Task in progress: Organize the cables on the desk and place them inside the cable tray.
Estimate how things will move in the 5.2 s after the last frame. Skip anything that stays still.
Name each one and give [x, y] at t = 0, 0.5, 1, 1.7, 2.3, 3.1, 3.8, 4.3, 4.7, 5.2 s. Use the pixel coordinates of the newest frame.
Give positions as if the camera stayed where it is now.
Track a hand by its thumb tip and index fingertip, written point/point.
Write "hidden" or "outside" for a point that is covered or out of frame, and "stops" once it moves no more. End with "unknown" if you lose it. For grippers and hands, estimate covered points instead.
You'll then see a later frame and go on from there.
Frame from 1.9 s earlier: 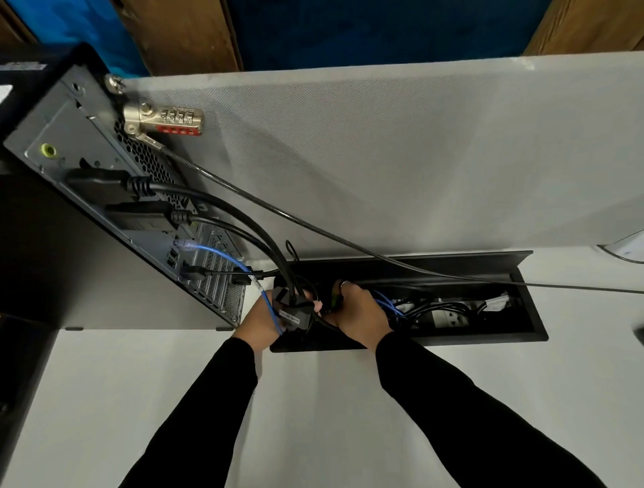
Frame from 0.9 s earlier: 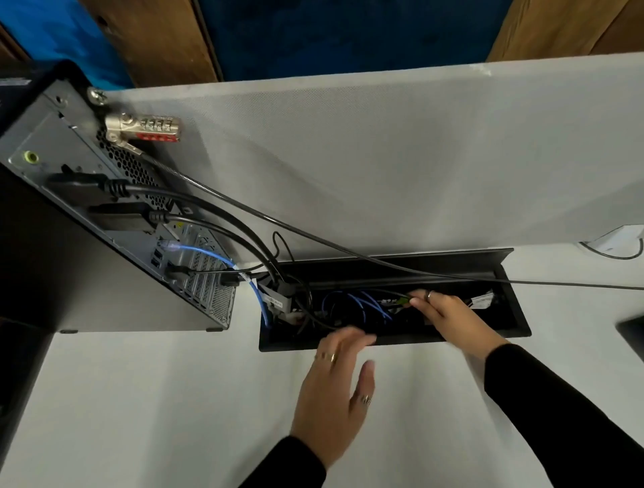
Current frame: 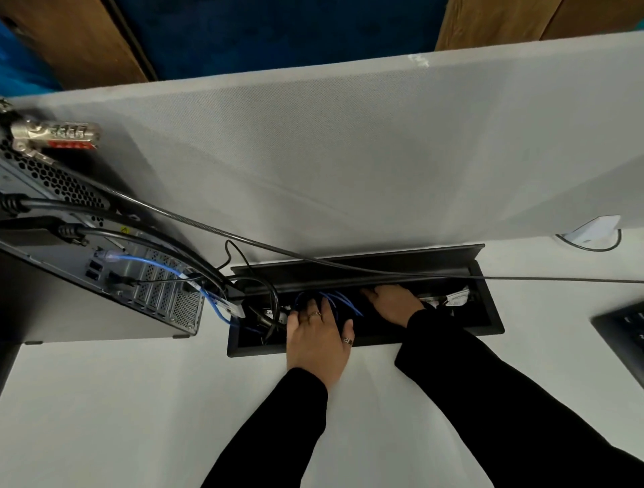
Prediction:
bundle of black and blue cables: [267, 307] [266, 306] [262, 303] [260, 297] [256, 299] [256, 302] [252, 302] [254, 305] [255, 303] [265, 308]
left hand: [349, 322]/[323, 311] [345, 326]/[330, 321] [227, 337]/[241, 326] [236, 303]/[251, 298] [246, 308]/[250, 311] [226, 312]/[245, 298] [256, 309]/[265, 306] [235, 315]/[251, 335] [227, 317]/[253, 324] [289, 372]/[298, 362]
right hand: [362, 289]/[371, 298] [376, 300]/[389, 300] [315, 303]/[307, 299] [268, 299]/[270, 288] [259, 317]/[258, 302] [283, 311]/[269, 307] [273, 334]/[271, 337] [261, 330]/[269, 321] [280, 323]/[271, 318] [391, 301]/[387, 292]

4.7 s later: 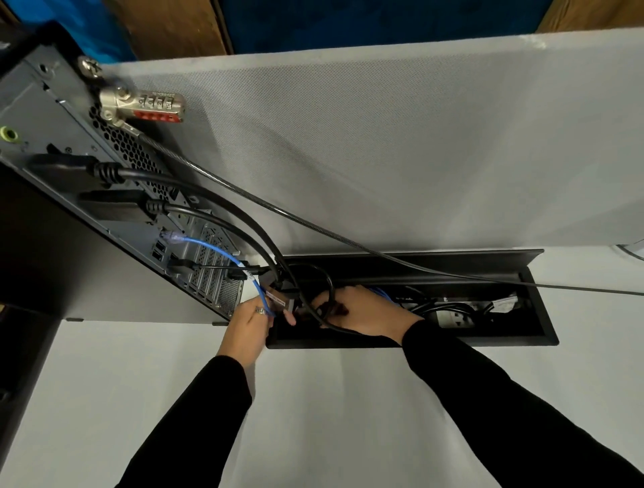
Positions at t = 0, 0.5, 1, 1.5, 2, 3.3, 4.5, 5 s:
bundle of black and blue cables: [296, 296] [303, 301] stops
left hand: [268, 308]/[294, 316] [335, 369]/[346, 359] [377, 317]/[392, 300] [374, 312]/[377, 312] [387, 310]/[392, 300] [408, 341]/[371, 292] [344, 358]/[342, 340] [319, 343]/[314, 327]
right hand: [320, 318]/[310, 311] [436, 303]/[431, 293] [423, 319]/[414, 309] [417, 319]/[409, 319] [423, 319]/[414, 304] [429, 309]/[427, 303] [373, 314]/[380, 302] [363, 320]/[373, 318]

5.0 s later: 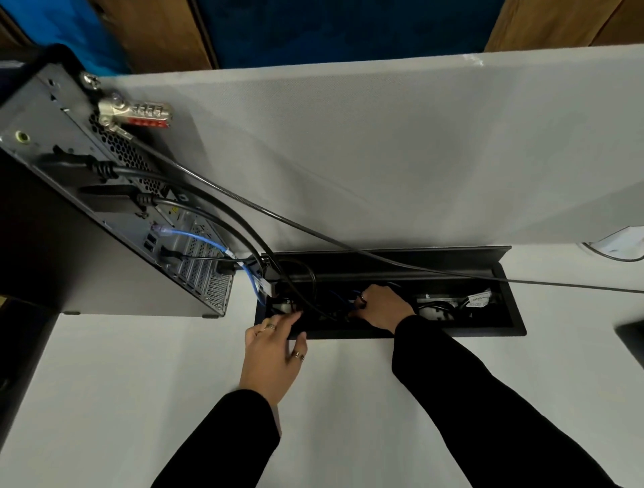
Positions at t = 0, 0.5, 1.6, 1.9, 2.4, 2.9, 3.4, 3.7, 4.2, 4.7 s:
bundle of black and blue cables: [294, 294] [292, 291] [280, 293] [280, 295] [281, 297] [279, 298] [277, 296] [275, 295] [278, 294] [280, 293]
left hand: [302, 334]/[299, 320] [309, 314]/[303, 320] [283, 313]/[285, 307] [282, 316]/[284, 308] [284, 324]/[281, 316] [284, 325]/[269, 316] [278, 315]/[265, 313] [278, 316]/[264, 312] [287, 314]/[261, 305] [287, 311]/[263, 302]
right hand: [346, 315]/[357, 313] [330, 306]/[333, 301] [319, 323]/[320, 312] [315, 317]/[313, 315] [306, 313]/[308, 314] [311, 310]/[306, 309] [303, 300]/[296, 305] [288, 307]/[287, 310] [299, 301]/[295, 297] [305, 292]/[301, 295]

